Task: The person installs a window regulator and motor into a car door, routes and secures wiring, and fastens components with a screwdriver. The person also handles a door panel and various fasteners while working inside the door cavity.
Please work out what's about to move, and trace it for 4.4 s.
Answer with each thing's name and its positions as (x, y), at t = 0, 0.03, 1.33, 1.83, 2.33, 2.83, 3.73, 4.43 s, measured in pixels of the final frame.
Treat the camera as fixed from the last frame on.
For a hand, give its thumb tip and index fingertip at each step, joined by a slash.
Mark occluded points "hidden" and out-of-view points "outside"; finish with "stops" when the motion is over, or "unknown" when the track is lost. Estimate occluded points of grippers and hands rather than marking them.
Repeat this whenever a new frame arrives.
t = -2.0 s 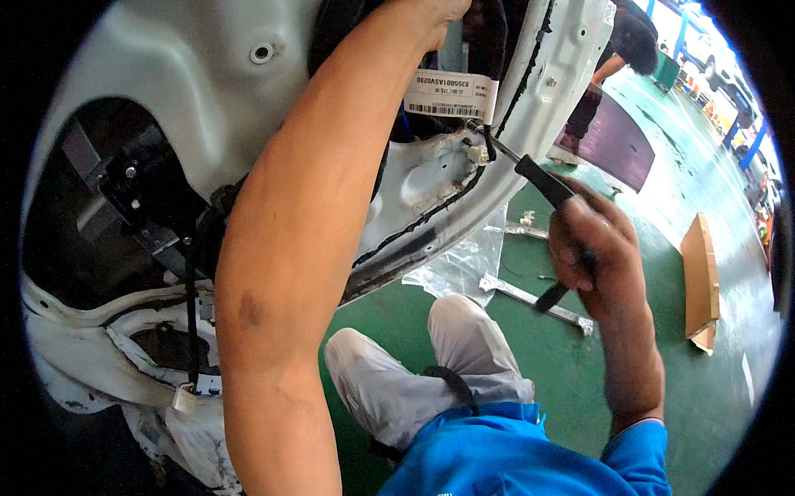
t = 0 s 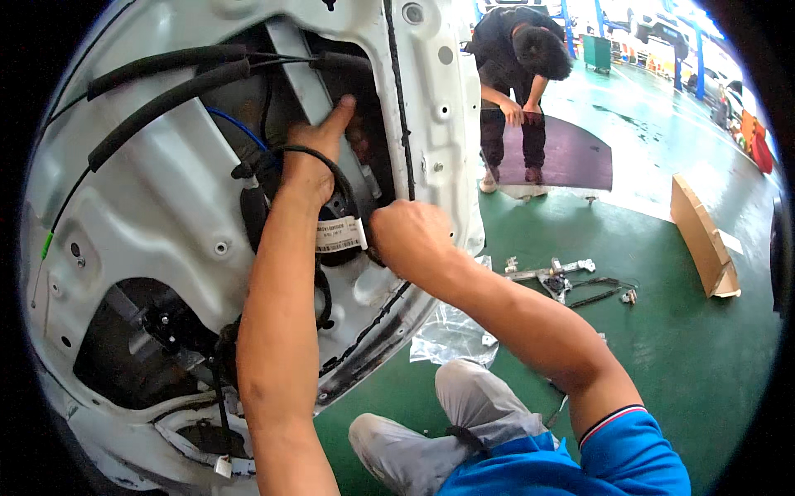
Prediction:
grey metal window guide rail: (318, 109) (320, 109) (317, 109) (309, 108) (307, 108) stops
left hand: (355, 94)/(347, 111) (355, 94)/(346, 110) (353, 103)/(343, 116) (341, 101)/(333, 108) (340, 103)/(330, 110) stops

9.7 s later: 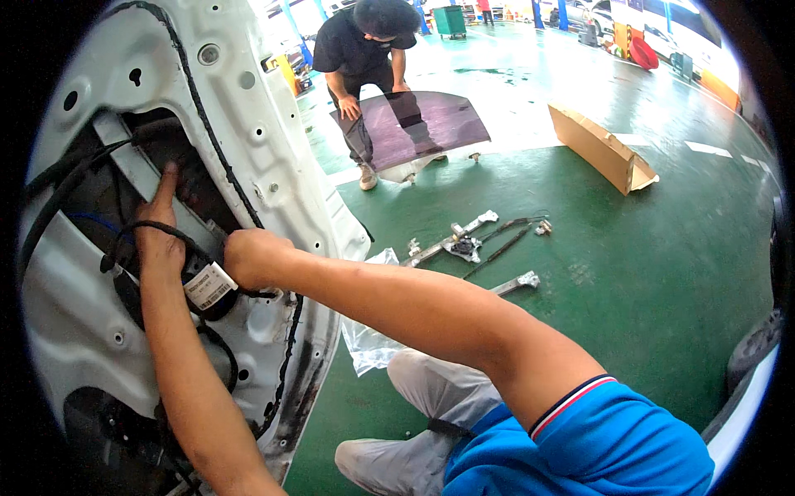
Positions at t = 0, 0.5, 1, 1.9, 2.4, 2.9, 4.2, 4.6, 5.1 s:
grey metal window guide rail: (145, 177) (142, 180) (143, 180) (143, 179) (144, 180) (156, 177) (175, 196) (179, 195) (182, 196)
left hand: (172, 163)/(174, 168) (170, 164)/(169, 175) (170, 163)/(174, 177) (170, 163)/(173, 173) (170, 163)/(174, 173) (178, 159)/(177, 161) (211, 188)/(205, 203) (219, 193)/(214, 202) (220, 198)/(215, 208)
right hand: (239, 275)/(240, 268) (238, 281)/(242, 270) (245, 281)/(244, 272) (234, 281)/(245, 271) (240, 275)/(247, 270) (278, 258)/(292, 251) (362, 274)/(364, 277) stops

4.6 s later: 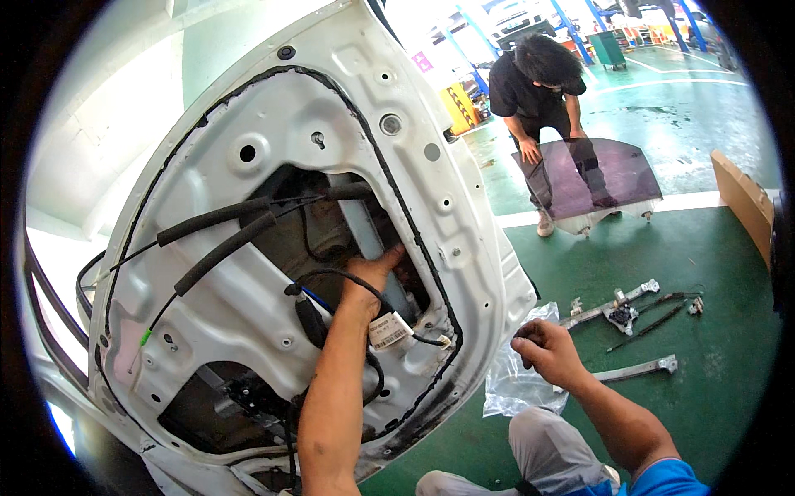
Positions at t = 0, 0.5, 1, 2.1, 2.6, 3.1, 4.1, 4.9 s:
grey metal window guide rail: (365, 236) (368, 237) (371, 238) (377, 243) (385, 246) (392, 238) (402, 231) (400, 239)
small metal fastener: hidden hidden hidden hidden (491, 371) (443, 351) (425, 346) (428, 345)
left hand: (404, 242)/(398, 247) (404, 246)/(398, 252) (410, 252)/(404, 249) (406, 253)/(399, 256) (409, 253)/(400, 263) (416, 254)/(398, 264) (416, 249)/(403, 254) (413, 258)/(402, 256)
right hand: (515, 342)/(518, 343) (516, 343)/(517, 343) (517, 342)/(519, 342) (509, 369)/(506, 363) (500, 376)/(497, 372) (454, 355)/(453, 344) (441, 348)/(438, 338) (442, 344)/(442, 334)

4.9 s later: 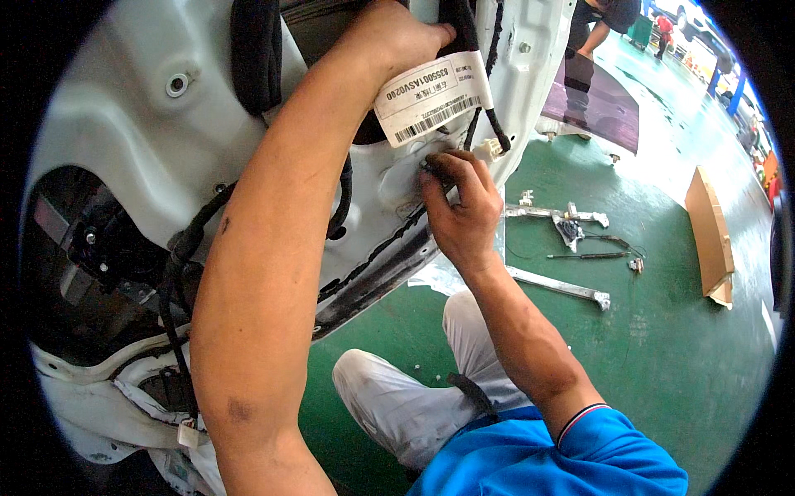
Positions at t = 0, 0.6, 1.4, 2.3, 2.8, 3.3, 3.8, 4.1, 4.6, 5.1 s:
black-handled ratchet socket driver: hidden hidden hidden (554, 348) (586, 275) (540, 247) (537, 239) (532, 241) (531, 240) (528, 256)
grey metal window guide rail: (424, 10) (422, 11) (419, 9) (387, 44) (403, 3) outside outside outside stops
small metal fastener: (424, 166) (425, 165) (424, 164) (428, 148) (428, 148) hidden hidden hidden hidden hidden
left hand: (437, 36)/(408, 37) (443, 33)/(399, 38) (438, 34)/(396, 45) (421, 28)/(385, 28) (442, 36)/(398, 41) (438, 40)/(403, 48) (435, 41)/(400, 43) (422, 39)/(397, 27) (427, 38)/(397, 33) (433, 40)/(395, 40)
right hand: (431, 174)/(438, 158) (431, 173)/(438, 159) (425, 171)/(439, 161) (561, 354)/(563, 350) (599, 294)/(598, 273) (542, 274)/(561, 238) (546, 263)/(560, 230) (551, 299)/(564, 234) (571, 300)/(575, 242) (526, 293)/(549, 249)

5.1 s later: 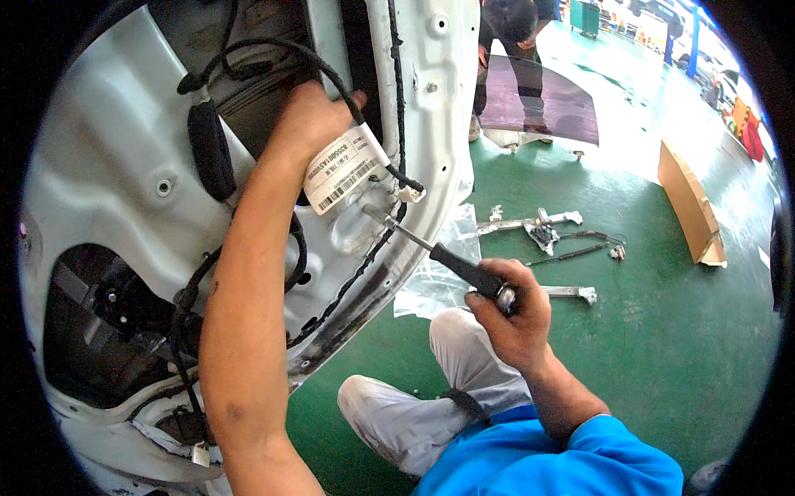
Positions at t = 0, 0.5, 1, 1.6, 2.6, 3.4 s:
black-handled ratchet socket driver: (468, 272) (470, 270) (465, 284) (432, 322) (442, 298) (426, 323)
grey metal window guide rail: (325, 45) (336, 51) (307, 85) (275, 176) (277, 154) (284, 166)
left hand: (361, 96)/(332, 100) (361, 97)/(339, 103) (354, 117)/(330, 119) (311, 165)/(301, 181) (332, 158)/(316, 179) (320, 154)/(306, 180)
right hand: (474, 305)/(485, 262) (477, 290)/(489, 256) (477, 294)/(478, 277) (445, 322)/(440, 322) (455, 306)/(455, 310) (440, 348)/(451, 332)

